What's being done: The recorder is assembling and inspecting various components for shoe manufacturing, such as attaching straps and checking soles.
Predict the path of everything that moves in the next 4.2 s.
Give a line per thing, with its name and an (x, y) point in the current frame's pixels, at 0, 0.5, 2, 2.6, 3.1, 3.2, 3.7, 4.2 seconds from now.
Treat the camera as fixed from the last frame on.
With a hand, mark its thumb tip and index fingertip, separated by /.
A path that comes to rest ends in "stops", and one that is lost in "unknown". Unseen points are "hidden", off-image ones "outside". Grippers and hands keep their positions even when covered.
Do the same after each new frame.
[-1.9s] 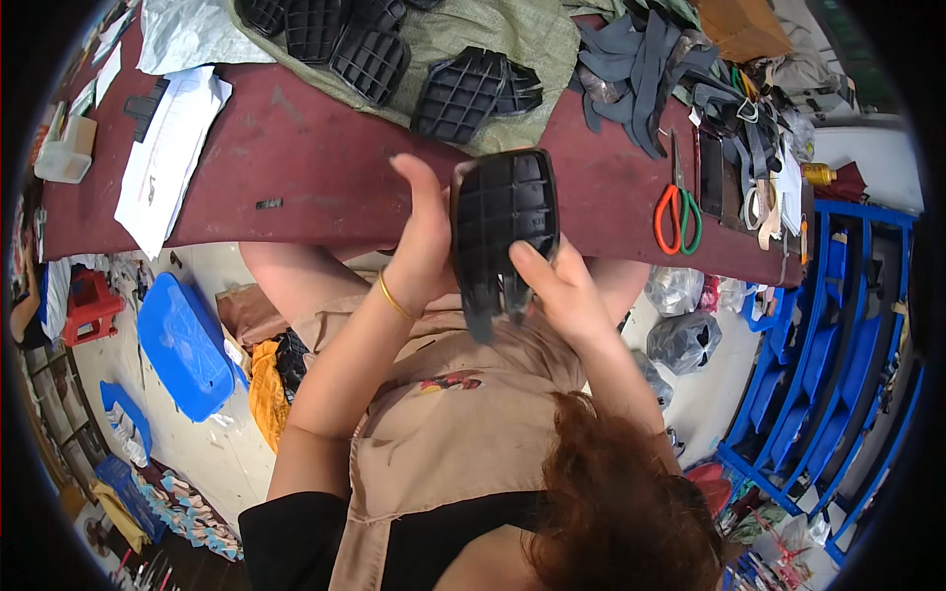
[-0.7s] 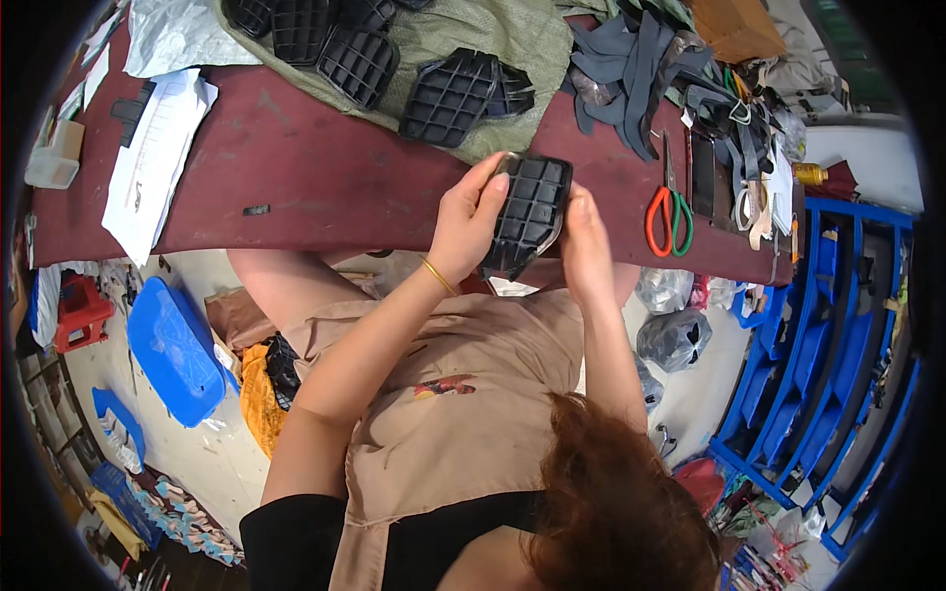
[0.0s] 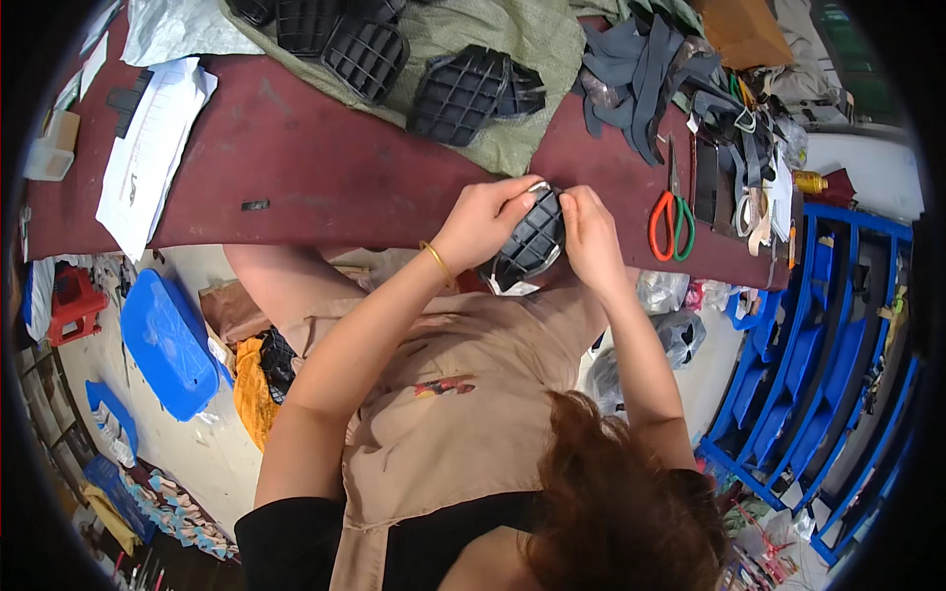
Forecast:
black gridded heel block with metallic trim: (528, 236) (535, 234) (222, 172) stops
bunch of grey strips: (628, 80) (628, 80) (628, 80) (628, 80) (634, 77) (637, 85) (588, 72) (598, 79)
left hand: (530, 198)/(535, 182) (539, 191)/(539, 188) (376, 174)/(370, 148) (450, 169)/(456, 145) (619, 61)/(596, 31) (645, 99)/(616, 86) (603, 128)/(556, 81) (588, 175)/(584, 128)
right hand: (565, 196)/(566, 199) (583, 205)/(567, 206) (685, 570)/outside (706, 562)/(718, 590) (651, 83)/(664, 91) (662, 87)/(665, 98) (585, 80)/(600, 59) (619, 136)/(634, 107)

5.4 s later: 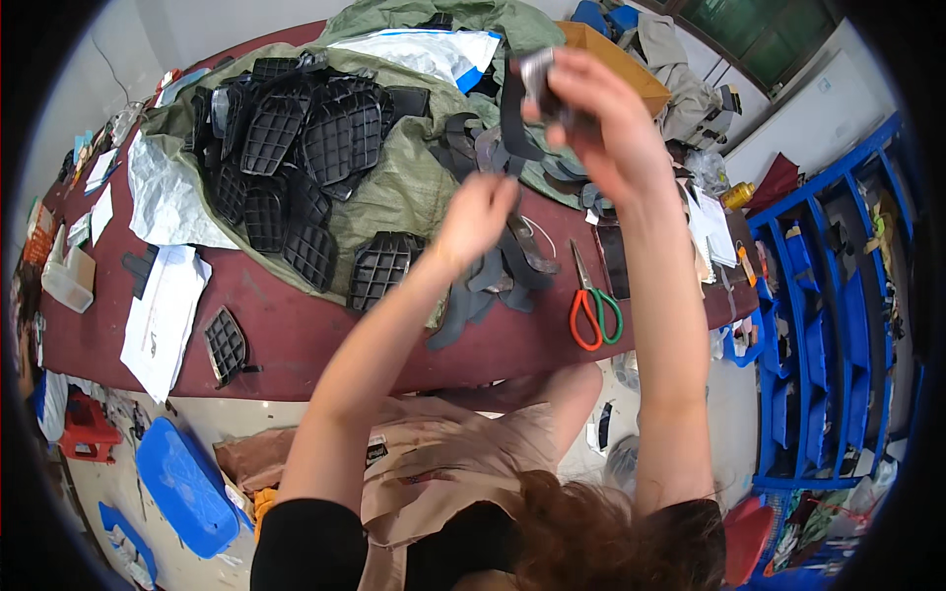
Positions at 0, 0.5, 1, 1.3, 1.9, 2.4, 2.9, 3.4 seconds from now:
bunch of grey strips: (495, 244) (473, 210) (474, 227) (471, 226) (473, 236) (478, 232) (485, 239) (475, 227)
shiny metallic strip with grey back: (529, 92) (445, 327) (447, 271) stops
left hand: (515, 184)/(505, 183) (428, 263)/(446, 261) (454, 159)/(460, 168) (454, 155)/(446, 158) (456, 152)/(457, 122) (454, 156)/(467, 139) (456, 166)/(471, 150) (528, 158)/(512, 185)
right hand: (560, 76)/(543, 58) (503, 370)/(496, 364) (489, 218)/(495, 210) (487, 217)/(487, 216) (460, 155)/(490, 141) (481, 148)/(483, 142) (529, 219)/(532, 212) (549, 199)/(551, 192)

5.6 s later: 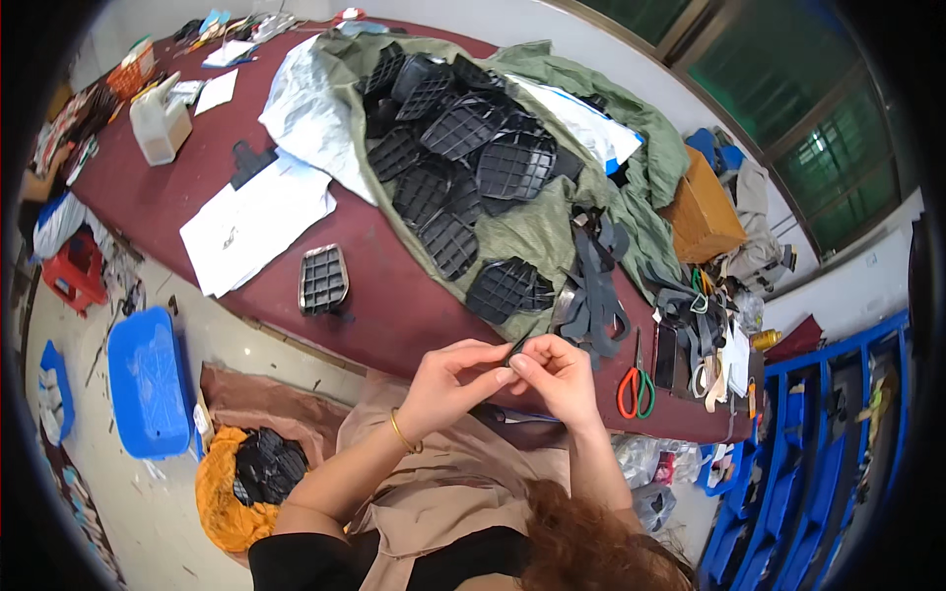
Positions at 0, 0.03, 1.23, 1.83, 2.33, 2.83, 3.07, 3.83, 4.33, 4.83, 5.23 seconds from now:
black gridded heel block: (500, 291) (500, 291) (500, 291) (500, 291) (500, 291) (500, 291) (498, 280) (564, 375) (533, 346) (527, 349) (531, 366)
dark metallic strip with grey back: (520, 349) (514, 346) (610, 387) (701, 202) (557, 340) (577, 394) (544, 352) (520, 407) (531, 398) (526, 397) (524, 409)
grey curved strip: hidden hidden (642, 526) (649, 494) hidden hidden hidden hidden hidden hidden hidden
left hand: (502, 372)/(508, 350) (494, 371)/(499, 349) (616, 367)/(618, 365) (693, 202)/(689, 187) (570, 355)/(582, 353) (550, 334)/(557, 350) (514, 304)/(499, 267) (532, 361)/(542, 343) (522, 341)/(517, 319) (520, 350)/(511, 321) (526, 367)/(534, 343)
right hand: (516, 360)/(518, 357) (508, 360)/(510, 357) (701, 538)/(710, 528) (694, 493)/(700, 478) (621, 334)/(643, 305) (566, 413)/(574, 411) (542, 359)/(536, 348) (468, 428)/(490, 403) (546, 400)/(559, 398) (552, 397)/(564, 395) (558, 405)/(568, 396)

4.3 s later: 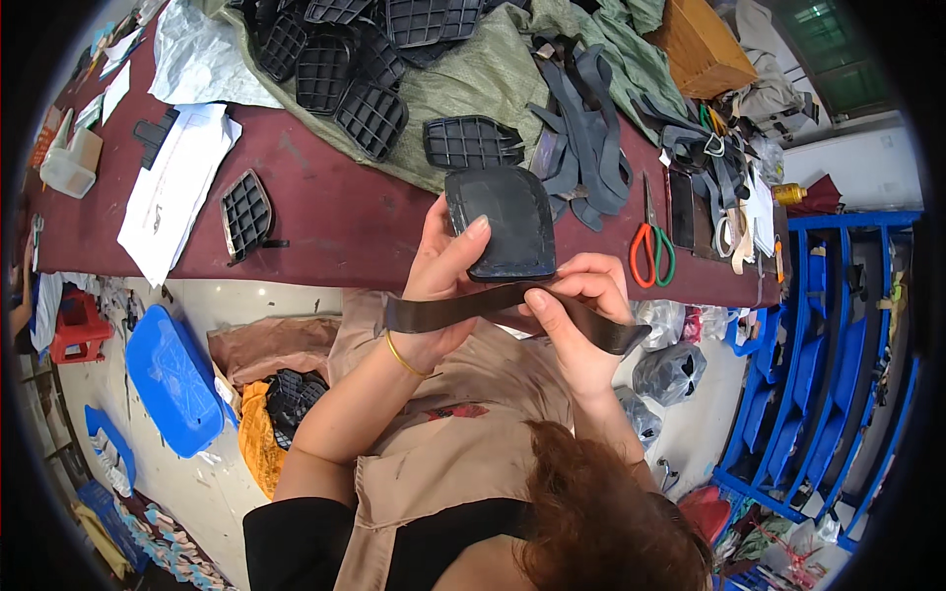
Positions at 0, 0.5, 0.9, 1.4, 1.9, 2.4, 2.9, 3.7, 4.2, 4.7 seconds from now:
black gridded heel block: (501, 223) (493, 231) (503, 254) (510, 279) (515, 311) (525, 338) (595, 230) (542, 272) (538, 287) (513, 272)
dark metallic strip with grey back: (510, 297) (504, 296) (501, 316) (494, 346) (568, 313) (381, 373) (548, 265) (502, 285) (493, 291) (502, 288)
left hand: (480, 222)/(475, 190) (480, 235)/(467, 194) (491, 259)/(504, 218) (497, 287)/(519, 238) (487, 343)/(517, 254) (480, 393)/(528, 310) (506, 265)/(494, 166) (505, 204)/(506, 183) (508, 227)/(511, 199) (476, 200)/(502, 221)
right hand: (531, 298)/(548, 293) (539, 290)/(556, 287) (548, 303)/(560, 290) (553, 294)/(565, 279) (576, 294)/(580, 277) (564, 279)/(567, 263) (618, 236)/(628, 177) (551, 269)/(548, 225) (543, 301)/(548, 231) (537, 249)/(532, 198)

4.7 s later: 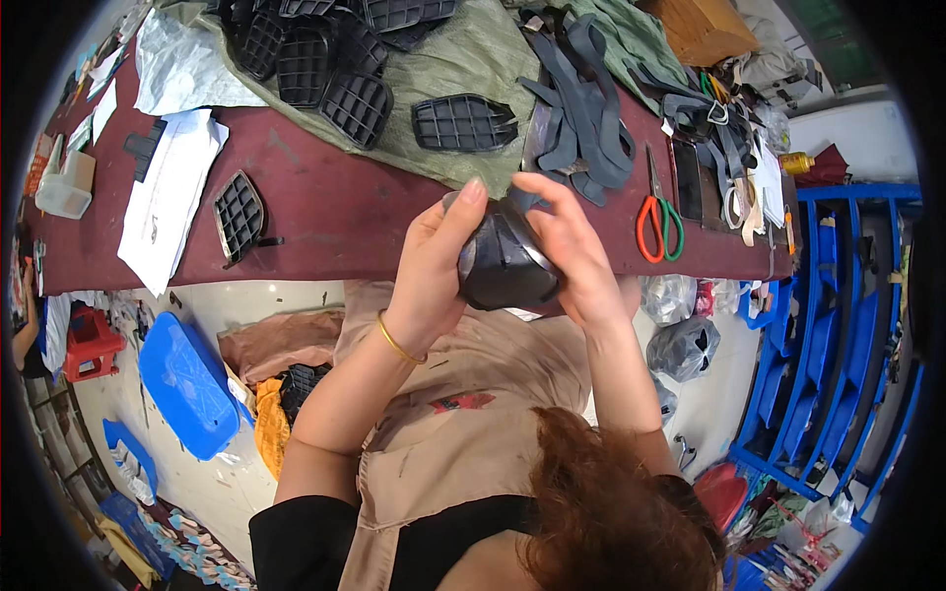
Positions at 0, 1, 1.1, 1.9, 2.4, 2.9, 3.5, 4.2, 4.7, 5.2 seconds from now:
black gridded heel block: (506, 257) (540, 244) (478, 304) (567, 226) (502, 280) (483, 256) (485, 248) (523, 216) (509, 258) (512, 295)
dark metallic strip with grey back: (500, 273) (583, 224) (464, 328) (576, 181) (484, 302) (476, 206) (471, 189) (519, 173) (499, 203) (524, 247)
left hand: (465, 182)/(494, 203) (462, 194)/(515, 173) (468, 174)/(539, 192) (569, 274)/(537, 188) (463, 209)/(536, 252) (416, 224)/(509, 187) (374, 198)/(513, 175) (498, 257)/(506, 290) (489, 233)/(489, 203) (512, 264)/(518, 243)
right hand: (534, 230)/(527, 177) (607, 219)/(554, 192) (498, 375)/(507, 281) (641, 220)/(591, 193) (516, 354)/(503, 324) (518, 271)/(485, 308) (514, 286)/(495, 279) (531, 255)/(541, 242) (540, 261)/(507, 293) (559, 244)/(540, 240)

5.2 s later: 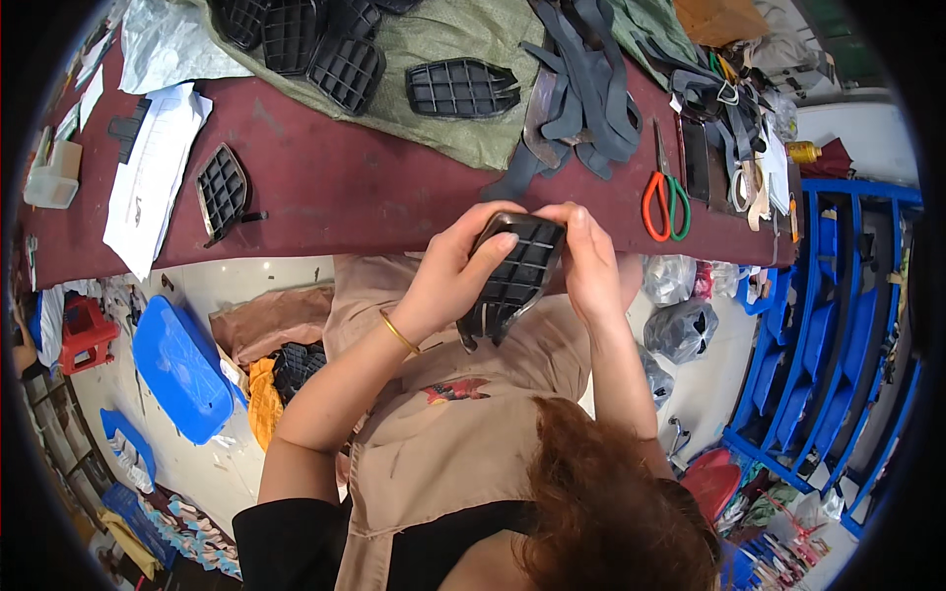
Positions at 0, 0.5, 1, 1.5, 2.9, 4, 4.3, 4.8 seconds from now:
black gridded heel block: (511, 272) (502, 282) (486, 269) (485, 202) (218, 192) stops
dark metallic strip with grey back: (525, 220) (523, 226) (508, 212) (493, 142) (243, 185) (243, 185) (243, 185) hidden
grey curved strip: hidden hidden hidden hidden hidden (599, 222) (489, 215) (257, 203)
dark metallic strip with grey back: hidden hidden hidden hidden hidden (632, 202) (574, 252) (752, 289)
left hand: (511, 238)/(518, 215) (518, 242)/(524, 219) (483, 212)/(487, 218) (445, 207)/(440, 189) (464, 246)/(453, 268) (587, 246)/(607, 201) (463, 186)/(480, 198) (241, 222)/(254, 208)
right hand: (562, 218)/(542, 213) (535, 218)/(537, 225) (524, 229)/(514, 223) (508, 235)/(496, 238) (606, 72)/(615, 73) (614, 221)/(620, 221) (616, 272)/(626, 244) (824, 317)/(810, 323)

